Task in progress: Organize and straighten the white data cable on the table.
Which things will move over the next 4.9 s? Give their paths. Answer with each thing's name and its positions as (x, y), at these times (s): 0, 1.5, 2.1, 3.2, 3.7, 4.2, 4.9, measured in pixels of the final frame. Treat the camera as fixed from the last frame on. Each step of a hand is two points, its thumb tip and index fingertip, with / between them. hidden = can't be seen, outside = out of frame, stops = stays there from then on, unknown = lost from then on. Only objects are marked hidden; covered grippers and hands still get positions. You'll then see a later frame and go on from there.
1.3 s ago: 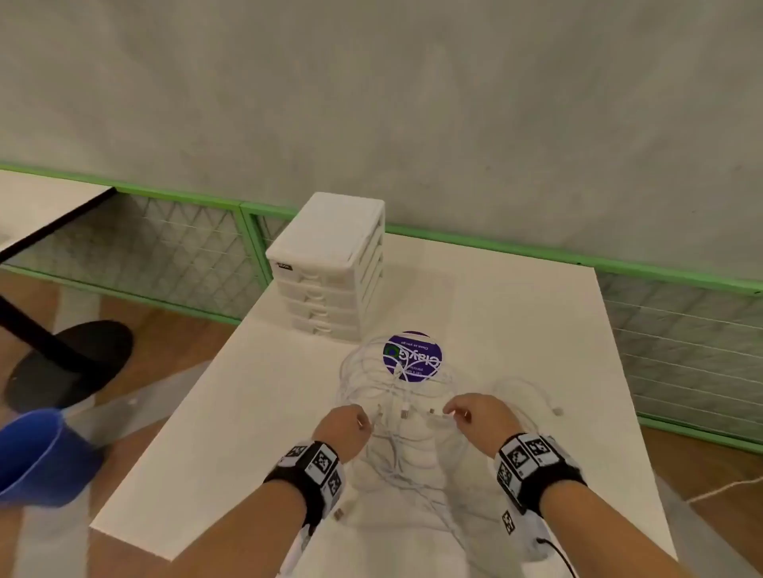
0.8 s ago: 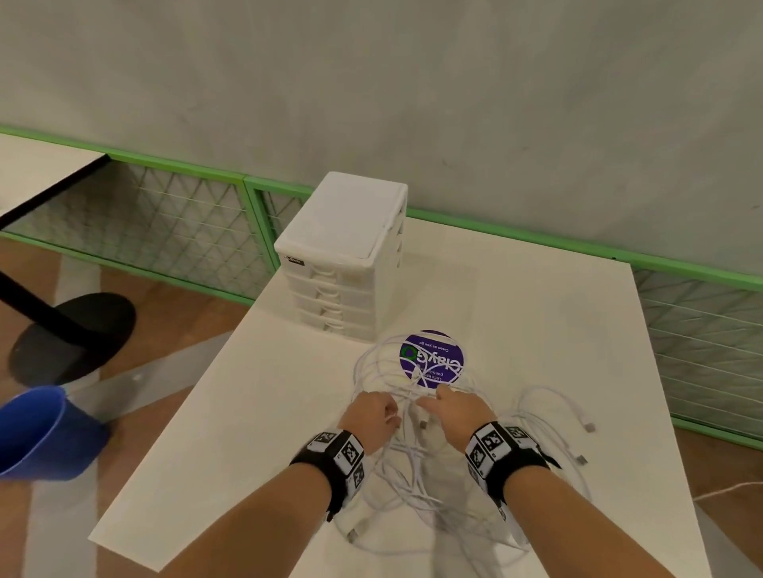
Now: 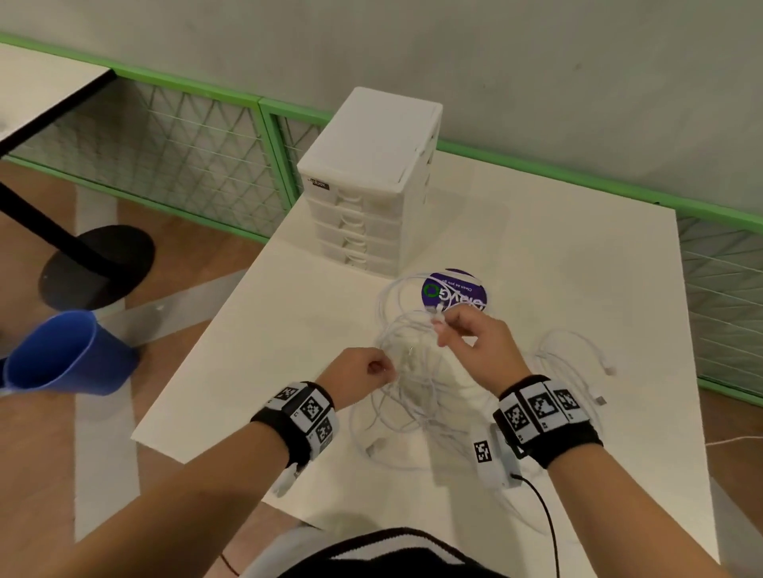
bunch of white data cables: (423, 387) (461, 377) (482, 388) (508, 392) (509, 388) (496, 390) (470, 395)
left hand: (393, 374)/(390, 375) (414, 264)/(426, 266) (508, 317)/(523, 312) (551, 326)/(546, 304) (543, 322)/(550, 310) (514, 273)/(518, 278) (494, 278)/(505, 294)
right hand: (438, 323)/(440, 333) (468, 364)/(450, 360) (485, 319)/(467, 306) (558, 329)/(558, 318) (555, 314)/(547, 298) (541, 345)/(531, 351) (487, 357)/(487, 365)

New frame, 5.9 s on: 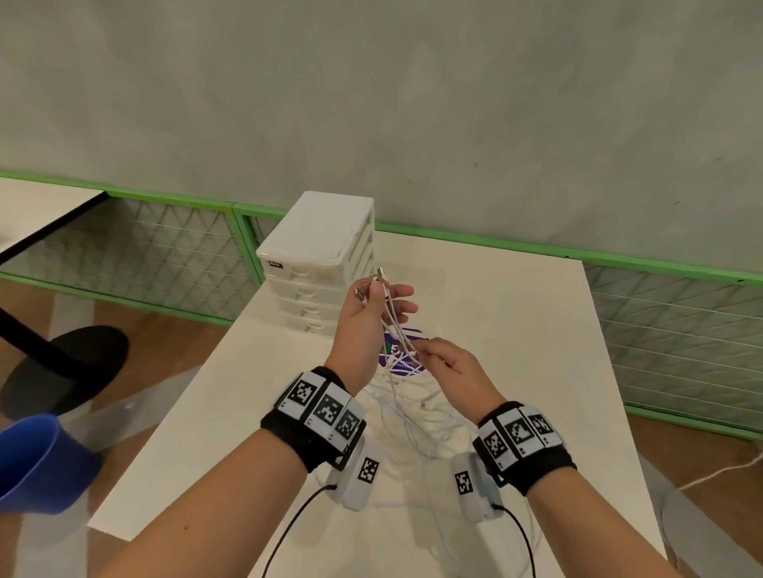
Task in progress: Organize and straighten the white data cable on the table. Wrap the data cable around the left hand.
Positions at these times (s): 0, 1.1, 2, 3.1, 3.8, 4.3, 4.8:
bunch of white data cables: (411, 399) (375, 416) (392, 395) (393, 396) (404, 380) (401, 380) (394, 350)
left hand: (376, 282)/(390, 286) (335, 296)/(311, 289) (401, 308)/(388, 313) (373, 265)/(367, 283) (369, 260)/(362, 281) (398, 314)/(384, 352) (361, 189)/(403, 215)
right hand: (422, 353)/(401, 344) (364, 356)/(363, 378) (392, 347)/(395, 344) (404, 390)/(417, 388) (455, 373)/(462, 334) (429, 289)/(417, 282) (391, 361)/(383, 372)

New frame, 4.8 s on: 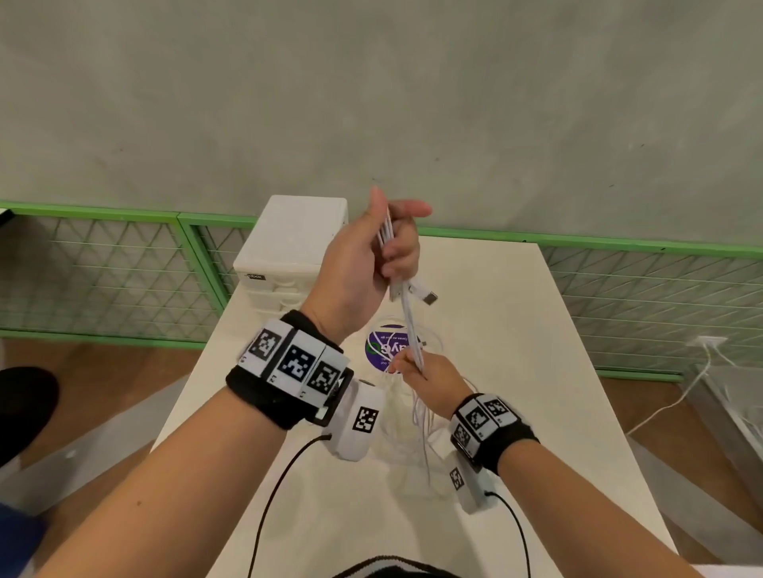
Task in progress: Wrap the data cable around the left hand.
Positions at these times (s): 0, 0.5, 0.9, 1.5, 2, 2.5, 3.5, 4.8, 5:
bunch of white data cables: (414, 352) (404, 385) (427, 385) (418, 373) (419, 369) (434, 340) (410, 376) (408, 360) (418, 372)
left hand: (378, 193)/(430, 217) (380, 260)/(382, 278) (426, 299)/(394, 325) (417, 269)/(397, 303) (398, 263)/(382, 297) (373, 268)/(364, 308) (415, 270)/(396, 302) (402, 306)/(386, 328) (435, 344)/(388, 353)
right hand: (399, 361)/(391, 374) (390, 347)/(388, 357) (430, 319)/(434, 320) (429, 321)/(426, 322) (430, 359)/(450, 348) (470, 262)/(459, 263) (398, 329)/(412, 264) (418, 355)/(408, 360) (427, 352)/(435, 330)

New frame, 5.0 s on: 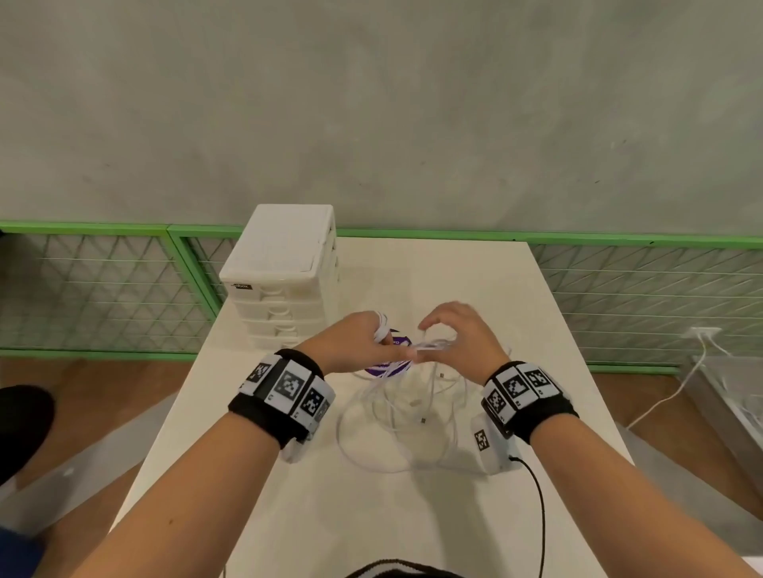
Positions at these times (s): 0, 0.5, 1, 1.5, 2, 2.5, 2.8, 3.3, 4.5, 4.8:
bunch of white data cables: (405, 375) (400, 370) (387, 364) (375, 365) (354, 365) (374, 368) (380, 370) (376, 362) (380, 362) (366, 352)
left hand: (419, 347)/(374, 358) (403, 346)/(364, 347) (372, 322)/(355, 348) (385, 358)/(362, 356) (350, 357)/(339, 356) (369, 361)/(345, 357) (347, 355)/(324, 363) (362, 344)/(352, 347) (328, 325)/(304, 344) (366, 317)/(336, 339)
right hand: (414, 355)/(421, 333) (424, 318)/(417, 318) (428, 331)/(427, 325) (407, 338)/(381, 321) (378, 355)/(365, 354) (409, 342)/(398, 351) (463, 328)/(458, 334) (430, 319)/(397, 297) (509, 323)/(506, 328) (373, 320)/(370, 295)

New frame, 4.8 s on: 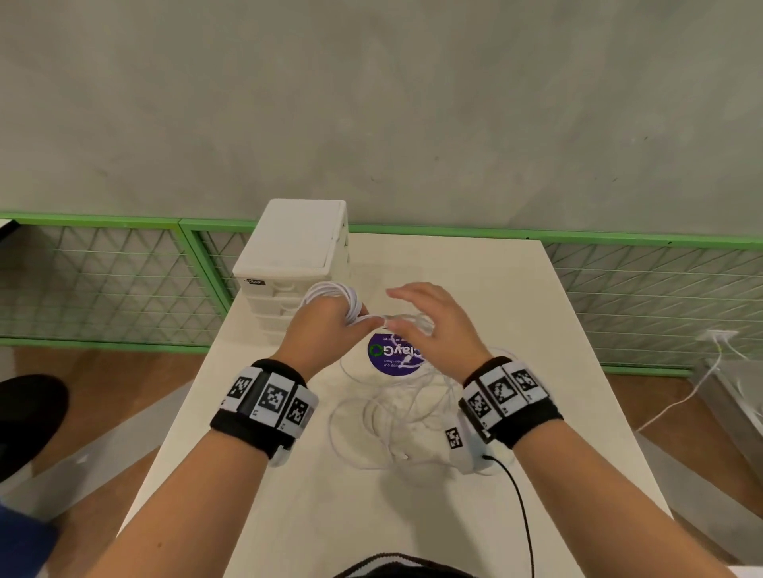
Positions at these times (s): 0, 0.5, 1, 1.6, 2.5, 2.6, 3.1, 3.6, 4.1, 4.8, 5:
bunch of white data cables: (381, 352) (388, 331) (392, 316) (408, 320) (419, 372) (416, 378) (425, 354) (414, 341) (404, 354) (400, 337) (392, 305)
left hand: (382, 316)/(352, 338) (367, 256)/(338, 288) (412, 293)/(376, 308) (365, 184)/(393, 228) (379, 314)/(360, 351) (402, 331)/(376, 361) (400, 306)/(377, 329) (373, 297)/(345, 321) (341, 318)/(330, 341) (415, 290)/(392, 321) (402, 261)/(389, 299)
right hand: (389, 320)/(385, 294) (435, 344)/(435, 347) (410, 288)/(403, 283) (399, 332)/(390, 340) (433, 317)/(429, 337) (440, 316)/(434, 335) (444, 341)/(456, 323) (458, 323)/(455, 323) (501, 289)/(493, 292) (402, 320)/(396, 312) (406, 348)/(410, 363)

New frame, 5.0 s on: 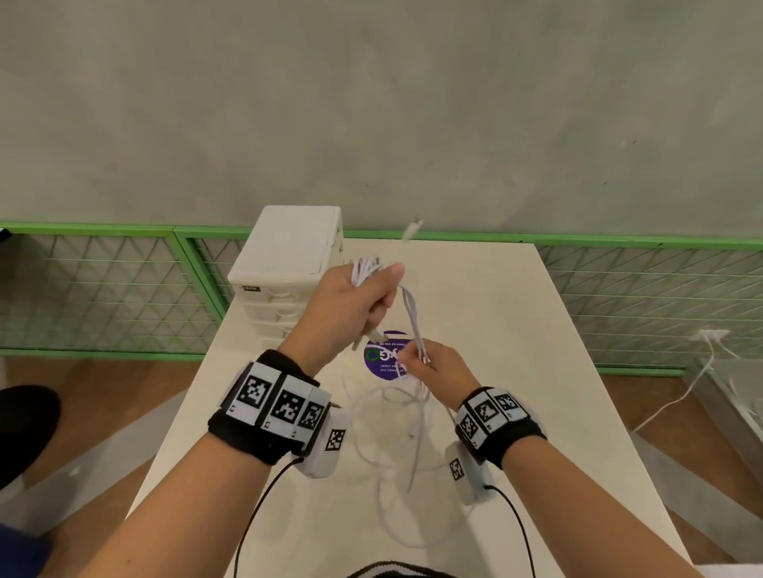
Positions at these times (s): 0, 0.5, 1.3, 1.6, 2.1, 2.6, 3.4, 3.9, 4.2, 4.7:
bunch of white data cables: (387, 310) (394, 315) (389, 314) (361, 298) (393, 354) (366, 336) (374, 343) (370, 346) (373, 339) (380, 323)
left hand: (397, 266)/(383, 304) (405, 264)/(388, 300) (364, 222)/(373, 265) (333, 215)/(352, 214) (406, 330)/(376, 364) (383, 314)/(361, 341) (347, 318)/(317, 327) (358, 318)/(324, 333) (392, 316)/(365, 336) (389, 315)/(364, 341)
right hand: (401, 352)/(406, 367) (400, 332)/(400, 301) (398, 348)/(403, 360) (385, 369)/(386, 374) (395, 362)/(394, 335) (383, 367)/(383, 350) (496, 347)/(484, 344) (492, 358)/(481, 348) (387, 362)/(382, 342) (408, 355)/(408, 316)

